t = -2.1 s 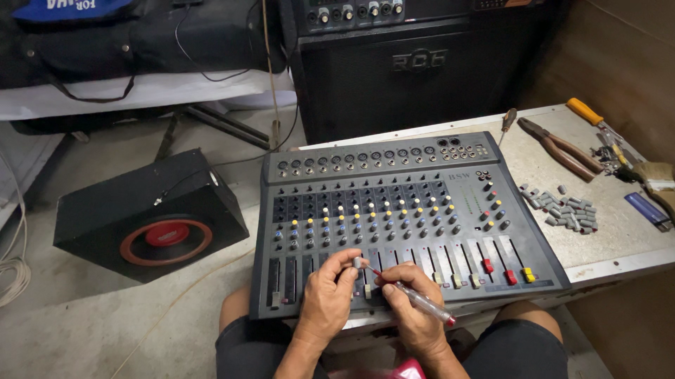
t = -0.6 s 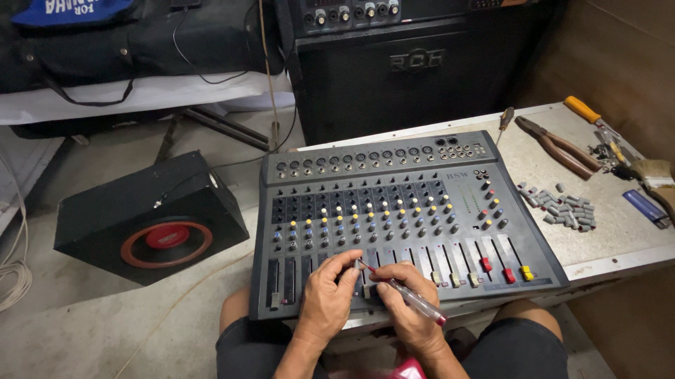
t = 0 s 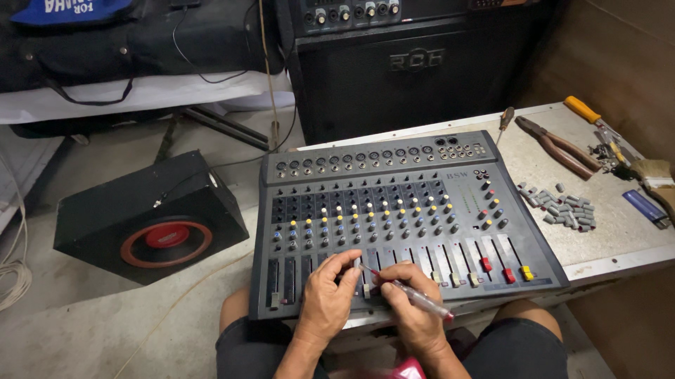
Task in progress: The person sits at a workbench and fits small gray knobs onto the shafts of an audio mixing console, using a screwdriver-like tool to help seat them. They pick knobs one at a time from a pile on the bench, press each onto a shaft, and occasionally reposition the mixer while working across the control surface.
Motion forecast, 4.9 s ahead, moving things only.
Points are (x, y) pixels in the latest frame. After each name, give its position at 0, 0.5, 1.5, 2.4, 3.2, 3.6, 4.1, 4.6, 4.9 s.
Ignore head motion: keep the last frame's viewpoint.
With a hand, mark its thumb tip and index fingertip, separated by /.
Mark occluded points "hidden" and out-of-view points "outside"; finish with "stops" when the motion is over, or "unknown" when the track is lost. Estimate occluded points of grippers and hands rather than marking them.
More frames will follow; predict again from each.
clear screwdriver with red cap: (412, 295) (415, 296) (413, 295) (414, 292) (396, 252) (380, 236) (368, 239) (365, 243) (366, 244)
small gray knob with white top: (358, 262) (358, 263) (360, 263) (356, 265) (329, 235) (304, 213) (304, 220) hidden hidden
left hand: (356, 269)/(357, 254) (358, 270)/(359, 256) (362, 272)/(360, 258) (358, 274)/(356, 260) (329, 240)/(327, 229) (304, 213)/(300, 207) (302, 221)/(302, 216) (304, 223)/(303, 216) (303, 221)/(301, 211)
right hand: (386, 287)/(383, 278) (387, 287)/(384, 279) (386, 285)/(383, 276) (387, 286)/(384, 280) (376, 242)/(373, 237) (357, 224)/(357, 221) (346, 228)/(347, 224) stops

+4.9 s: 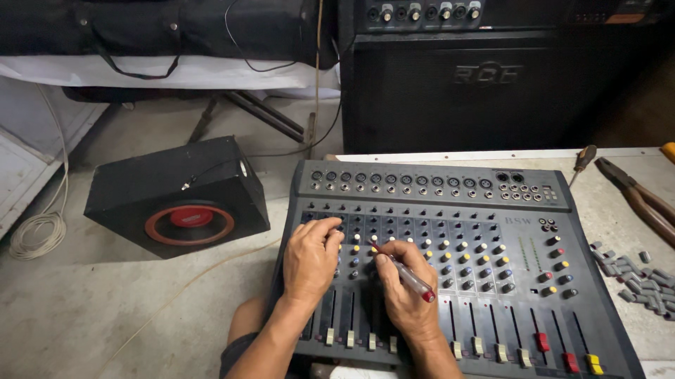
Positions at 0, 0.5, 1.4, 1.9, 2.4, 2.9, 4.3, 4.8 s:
left hand: (339, 233)/(337, 222) (340, 234)/(337, 216) (338, 234)/(340, 226) (337, 234)/(339, 229) (339, 234)/(337, 230) (344, 234)/(334, 236) (342, 229)/(331, 232) (339, 231)/(335, 228)

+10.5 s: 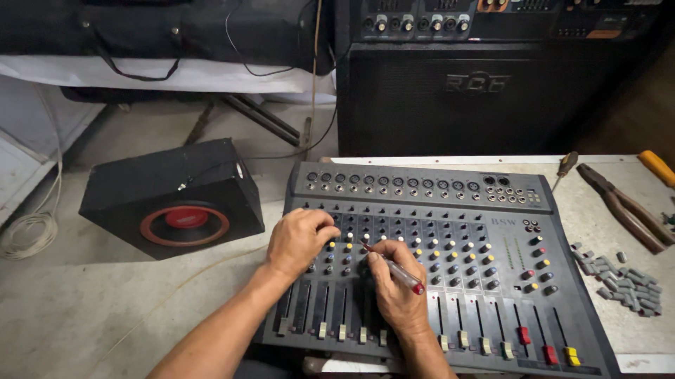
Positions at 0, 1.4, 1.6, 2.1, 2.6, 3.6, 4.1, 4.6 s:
clear screwdriver with red cap: (393, 268) (396, 269) (396, 269) (395, 268) (396, 269) (395, 268) (397, 266) (487, 308)
small gray knob with white top: hidden (334, 232) (334, 232) (333, 231) (332, 231) hidden hidden (402, 249)
left hand: (338, 230)/(329, 227) (335, 235)/(332, 219) (336, 235)/(333, 222) (340, 236)/(337, 231) (336, 235)/(335, 221) (336, 230)/(336, 222) (336, 232)/(337, 227) (378, 237)/(381, 230)
right hand: (373, 255)/(375, 253) (375, 256)/(377, 252) (375, 256)/(377, 253) (374, 255)/(376, 253) (375, 255)/(376, 253) (374, 256)/(376, 252) (377, 253)/(378, 251) (470, 285)/(475, 278)

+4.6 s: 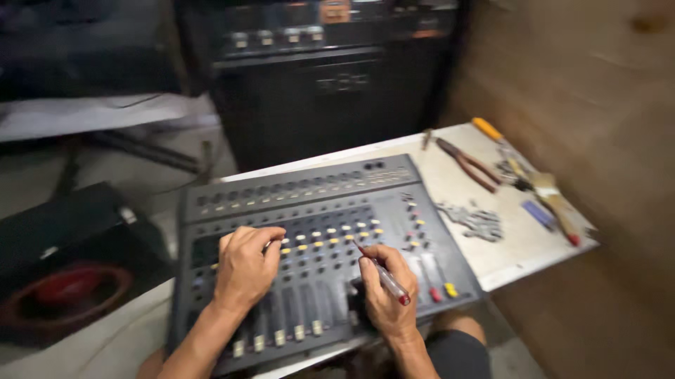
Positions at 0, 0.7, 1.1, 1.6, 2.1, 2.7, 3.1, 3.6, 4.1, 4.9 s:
clear screwdriver with red cap: (384, 276) (473, 276) (487, 281) (478, 282) (476, 283) (474, 282) (475, 283) (471, 279) (466, 274) (399, 261)
left hand: (278, 243)/(281, 235) (406, 254)/(410, 250) (447, 243)/(447, 240) (433, 220)/(443, 217) (440, 224)/(446, 228) (444, 226)/(452, 229) (447, 228)/(451, 232) (445, 230)/(447, 231) (446, 225)/(453, 219) (312, 253)/(311, 247)
right hand: (367, 261)/(370, 254) (463, 253)/(466, 250) (482, 264)/(496, 257) (472, 266)/(487, 258) (470, 266)/(482, 258) (470, 265)/(482, 258) (470, 265)/(481, 257) (465, 262)/(476, 254) (458, 253)/(459, 247) (377, 245)/(371, 241)

